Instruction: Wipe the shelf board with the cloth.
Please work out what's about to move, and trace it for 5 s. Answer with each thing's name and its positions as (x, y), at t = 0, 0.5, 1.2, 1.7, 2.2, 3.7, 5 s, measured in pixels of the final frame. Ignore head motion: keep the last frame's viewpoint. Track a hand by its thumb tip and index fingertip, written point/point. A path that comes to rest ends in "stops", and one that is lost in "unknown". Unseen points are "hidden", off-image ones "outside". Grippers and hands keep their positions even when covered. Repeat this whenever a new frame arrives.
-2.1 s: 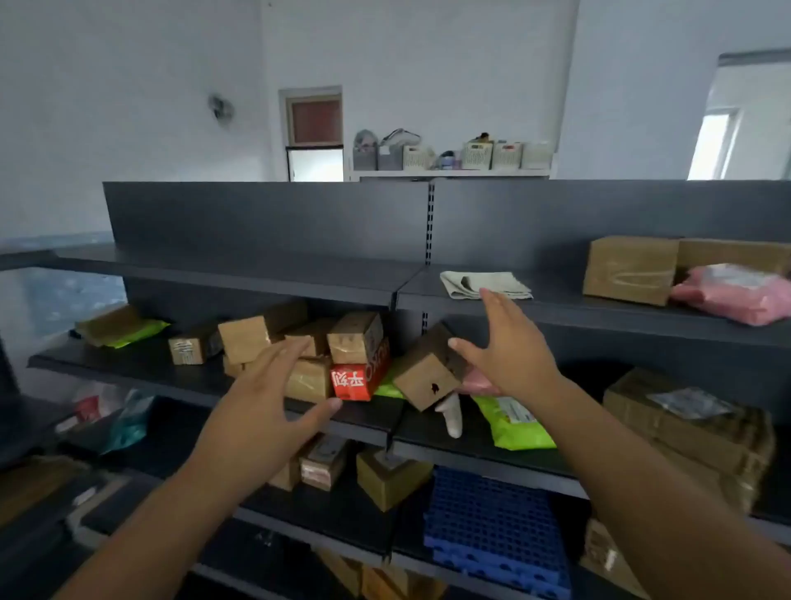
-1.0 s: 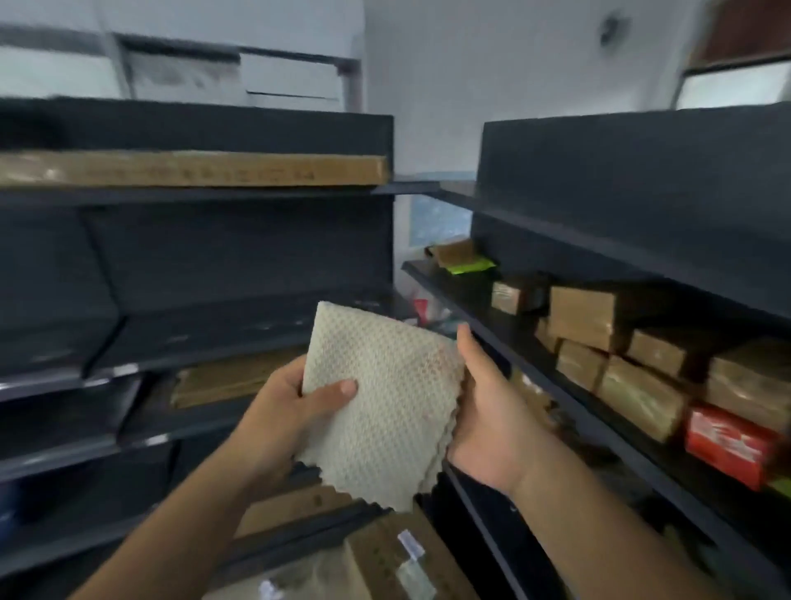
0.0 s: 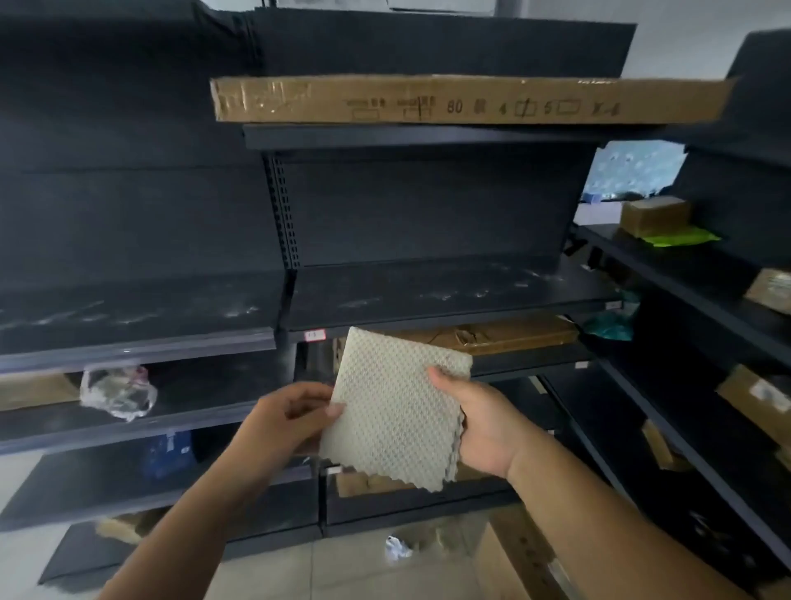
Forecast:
folded off-white cloth: (397, 407) (573, 261) (505, 276) (454, 248) (525, 256) (302, 287) (270, 252)
left hand: (337, 411)/(342, 399) (377, 322)/(375, 308) (398, 313)/(392, 314) (388, 311)/(381, 314) (385, 310)/(369, 314) (255, 323)/(250, 328) (221, 324)/(217, 332)
right hand: (426, 374)/(402, 376) (580, 250)/(581, 262) (487, 290)/(498, 277) (463, 251)/(458, 251) (508, 257)/(517, 262) (284, 303)/(288, 300) (282, 251)/(284, 260)

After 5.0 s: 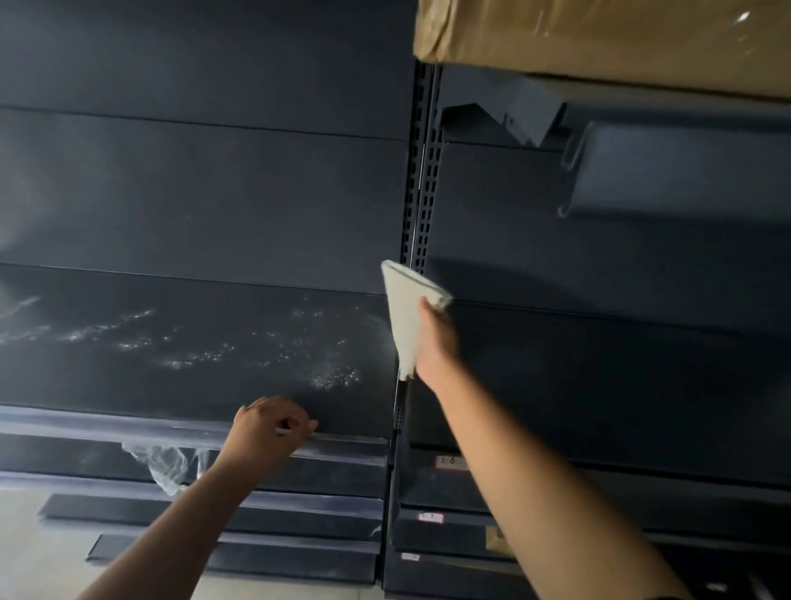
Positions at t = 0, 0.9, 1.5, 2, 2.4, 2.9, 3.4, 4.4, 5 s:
folded off-white cloth: (410, 314) (154, 338) (388, 320) (153, 292) (235, 314) (369, 315) (135, 304) outside (155, 325)
left hand: (314, 425)/(306, 435) (35, 408)/(54, 410) (35, 403)/(56, 400) (47, 405)/(55, 401) (34, 405)/(51, 402) (41, 404)/(55, 400) (32, 399)/(52, 400) outside outside
right hand: (421, 299)/(416, 306) (124, 336)/(136, 334) (359, 310)/(374, 310) (119, 291)/(136, 296) (225, 284)/(257, 294) (341, 297)/(356, 305) (134, 303)/(144, 303) outside (121, 331)/(138, 319)

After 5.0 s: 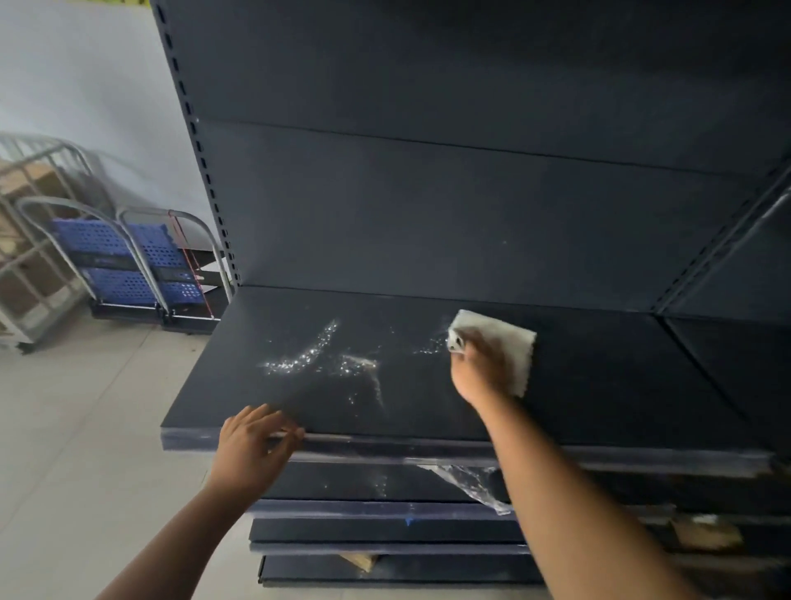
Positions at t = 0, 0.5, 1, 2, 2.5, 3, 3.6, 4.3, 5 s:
folded off-white cloth: (493, 350) (493, 326) (527, 337) (357, 378) (199, 344) (519, 376) (265, 321) (255, 325) (458, 340)
left hand: (299, 429)/(296, 437) (301, 427)/(296, 435) (301, 428)/(298, 438) (180, 432)/(191, 433) (82, 428)/(98, 427) (182, 419)/(194, 421) stops
right hand: (460, 356)/(455, 343) (519, 307)/(506, 309) (496, 341)/(499, 333) (315, 386)/(317, 361) (214, 320)/(213, 322) (498, 373)/(514, 375) (298, 300)/(292, 302) (224, 329)/(224, 321) (428, 340)/(435, 337)

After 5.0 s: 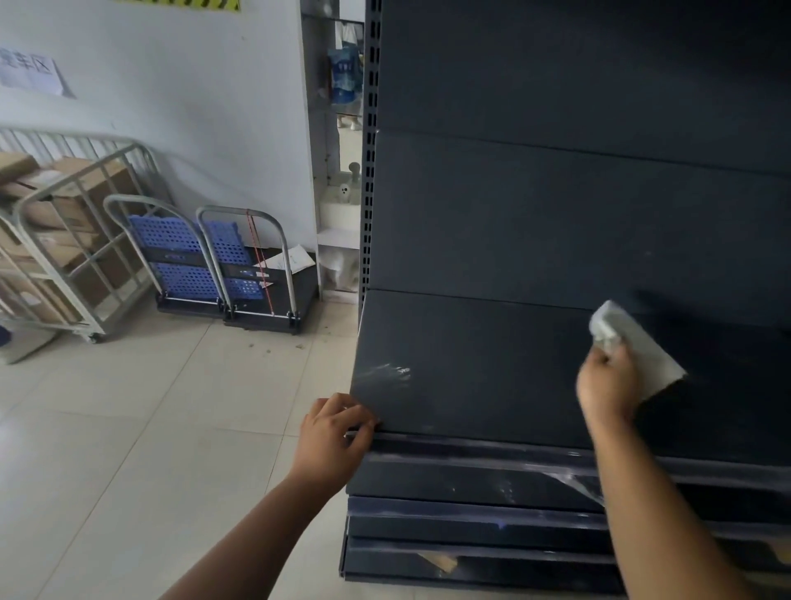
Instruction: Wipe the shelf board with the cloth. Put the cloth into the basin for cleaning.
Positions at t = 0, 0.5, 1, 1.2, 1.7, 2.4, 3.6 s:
folded off-white cloth: (635, 353) (355, 313) (767, 387) (597, 344) (364, 317) (385, 395) outside
left hand: (369, 422)/(376, 427) (368, 425)/(375, 426) (368, 412)/(373, 423) (369, 416)/(375, 425) (367, 421)/(374, 427) (322, 425)/(337, 414) outside
right hand: (602, 351)/(600, 348) (395, 304)/(371, 304) (721, 376)/(723, 373) (561, 340)/(557, 333) (394, 299)/(387, 300) (358, 401)/(347, 373) outside

